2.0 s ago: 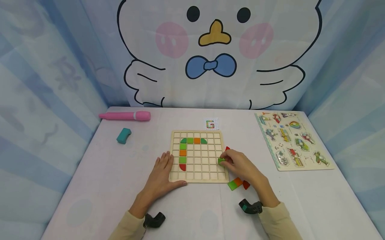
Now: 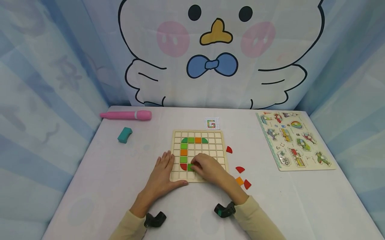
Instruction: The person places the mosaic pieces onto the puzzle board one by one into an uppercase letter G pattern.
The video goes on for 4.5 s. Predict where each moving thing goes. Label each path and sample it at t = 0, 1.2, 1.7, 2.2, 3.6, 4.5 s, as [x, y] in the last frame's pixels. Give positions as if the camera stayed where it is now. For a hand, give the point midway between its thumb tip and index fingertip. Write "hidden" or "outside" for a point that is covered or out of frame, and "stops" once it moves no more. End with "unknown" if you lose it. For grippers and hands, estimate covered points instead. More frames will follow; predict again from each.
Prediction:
right hand: [192, 165] [193, 165] [194, 166] [194, 167] [218, 161] [237, 178]

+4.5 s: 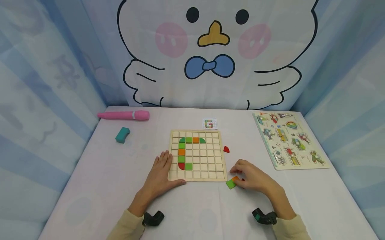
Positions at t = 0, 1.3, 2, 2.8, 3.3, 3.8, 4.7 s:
orange square tile: [236, 179] [231, 170] [208, 163] [196, 167] stops
right hand: [234, 177] [231, 171] [210, 163] [198, 165] [197, 164] [207, 155] [221, 147]

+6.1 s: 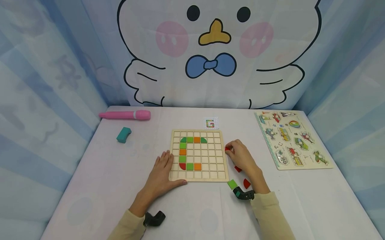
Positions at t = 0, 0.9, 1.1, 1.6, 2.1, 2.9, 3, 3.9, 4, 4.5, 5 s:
red quarter-circle tile: [228, 148] [221, 151] [215, 154] [207, 162] [205, 167] stops
right hand: [227, 148] [221, 149] [216, 153] [208, 161] [205, 165] [215, 166] [217, 167] [229, 178] [230, 179] [233, 181] [233, 182]

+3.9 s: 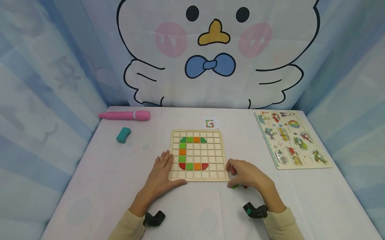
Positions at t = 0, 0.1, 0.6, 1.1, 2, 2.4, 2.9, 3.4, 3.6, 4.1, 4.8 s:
green square tile: [234, 185] [234, 185] [232, 180] [232, 180] [210, 160] [205, 159] stops
right hand: [228, 178] [229, 179] [232, 181] [233, 182] [212, 159] [207, 158] [206, 158] [206, 157] [208, 155] [216, 152] [230, 156]

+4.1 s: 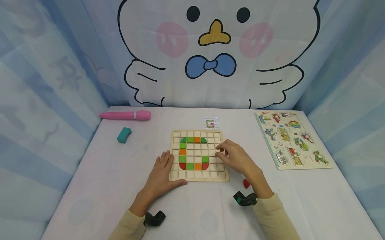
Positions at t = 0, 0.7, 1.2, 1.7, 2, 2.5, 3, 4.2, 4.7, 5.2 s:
red quarter-circle tile: hidden [239, 171] [239, 171] [239, 167] [238, 167] [230, 156] [219, 153] [204, 152] stops
right hand: [217, 152] [230, 157] [236, 163] [238, 168] [237, 169] [230, 158] [219, 154] [205, 152] [206, 152] [209, 153]

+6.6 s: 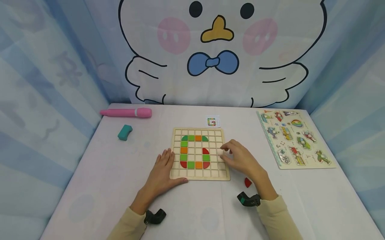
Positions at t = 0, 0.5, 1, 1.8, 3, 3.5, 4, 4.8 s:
red quarter-circle tile: [248, 182] [248, 182] [248, 182] [246, 179] [242, 170] [236, 159] [225, 152] [205, 150]
right hand: [222, 152] [232, 159] [240, 171] [244, 178] [240, 170] [235, 160] [224, 153] [207, 150]

